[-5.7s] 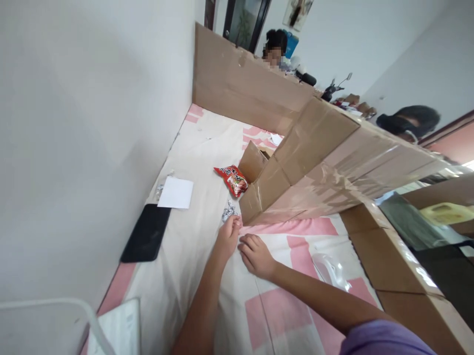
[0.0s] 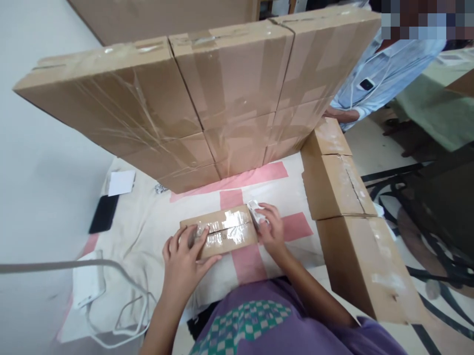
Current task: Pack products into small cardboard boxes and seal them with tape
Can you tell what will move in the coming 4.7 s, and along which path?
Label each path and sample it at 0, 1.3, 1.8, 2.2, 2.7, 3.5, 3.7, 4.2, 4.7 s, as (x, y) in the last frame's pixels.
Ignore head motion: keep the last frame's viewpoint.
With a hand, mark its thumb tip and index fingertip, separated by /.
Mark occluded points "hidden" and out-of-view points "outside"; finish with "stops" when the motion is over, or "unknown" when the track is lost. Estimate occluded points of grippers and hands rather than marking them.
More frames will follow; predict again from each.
small cardboard box: (220, 231) (217, 230) (217, 229) (216, 228) (215, 228) (209, 233) (210, 232) (214, 227) (217, 225)
strip of clear tape: hidden (261, 225) (263, 225) (263, 226) (259, 236) (225, 272) (200, 278) (189, 235) (196, 231)
left hand: (213, 251)/(206, 231) (211, 250)/(206, 234) (212, 249)/(207, 233) (212, 247)/(206, 232) (209, 254)/(203, 239) (217, 281)/(219, 283) (194, 276)/(194, 274) (199, 235)/(187, 207) (198, 227)/(196, 231)
right hand: (261, 219)/(254, 214) (263, 220)/(272, 231) (265, 225)/(277, 238) (263, 226)/(270, 238) (263, 236)/(274, 252) (233, 273)/(235, 263) (228, 242)/(226, 215) (221, 234)/(216, 214) (221, 232)/(218, 212)

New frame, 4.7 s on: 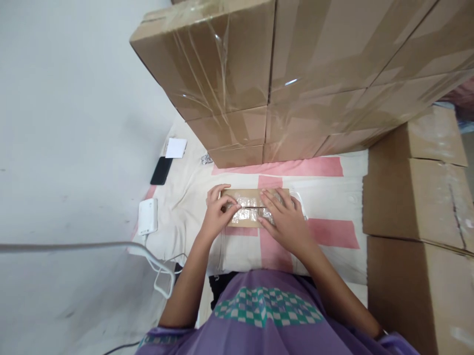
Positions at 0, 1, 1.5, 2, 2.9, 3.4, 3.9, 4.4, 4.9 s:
small cardboard box: (256, 207) (255, 208) (256, 206) (253, 207) (224, 209) stops
left hand: (239, 204)/(236, 207) (231, 207)/(235, 210) (236, 196)/(235, 186) (212, 179)/(214, 180) (196, 159)/(202, 159) (196, 159)/(201, 161) (195, 159)/(200, 161) (189, 160)/(194, 162) (191, 159)/(195, 162)
right hand: (261, 215)/(261, 195) (262, 216)/(261, 197) (259, 217)/(257, 201) (261, 216)/(256, 202) (201, 171)/(200, 166) (202, 160)/(204, 161) (203, 162)/(205, 163) (204, 160)/(206, 157) (192, 156)/(192, 155)

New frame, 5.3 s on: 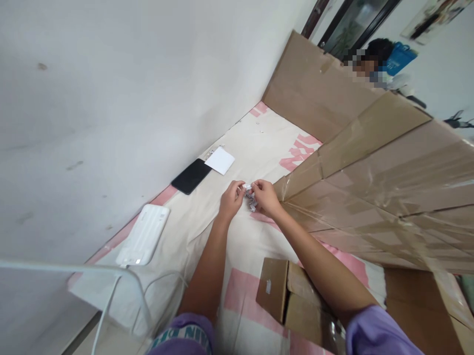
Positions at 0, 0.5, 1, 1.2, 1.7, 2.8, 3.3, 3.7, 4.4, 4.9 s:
left hand: (244, 189)/(245, 184) (245, 191)/(248, 190) (243, 190)/(246, 191) (242, 189)/(243, 189) (242, 188)/(242, 184) (247, 191)/(247, 187) (248, 192)/(243, 200) (248, 193)/(240, 200) (244, 197)/(236, 204) (238, 189)/(241, 191)

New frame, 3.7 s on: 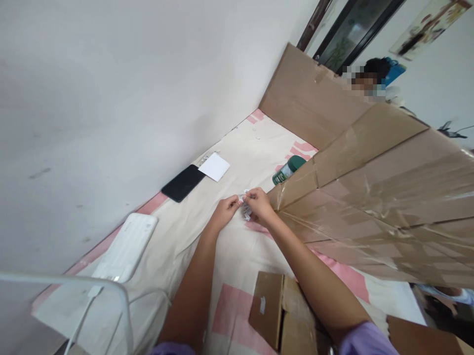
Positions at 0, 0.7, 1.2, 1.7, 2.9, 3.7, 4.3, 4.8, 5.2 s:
left hand: (242, 201)/(234, 209) (237, 205)/(229, 213) (232, 196)/(235, 199) (244, 209)/(245, 200) (242, 206)/(244, 204) (241, 205)/(237, 201) (240, 206)/(235, 200) (236, 211)/(232, 204) (237, 209)/(231, 203)
right hand: (244, 197)/(244, 199) (250, 192)/(249, 196) (249, 196)/(247, 202) (244, 204)/(245, 209) (361, 341)/outside outside outside stops

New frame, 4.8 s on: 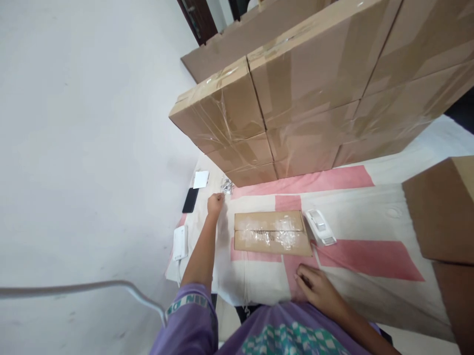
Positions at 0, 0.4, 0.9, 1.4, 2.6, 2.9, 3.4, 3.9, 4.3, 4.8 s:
left hand: (224, 195)/(221, 193) (220, 194)/(217, 193) (227, 193)/(224, 191) (223, 192)/(220, 191) (215, 188)/(215, 191) (217, 188)/(215, 189) (229, 179)/(226, 176) (228, 183)/(225, 179) (223, 180)/(220, 178) (222, 185)/(220, 183)

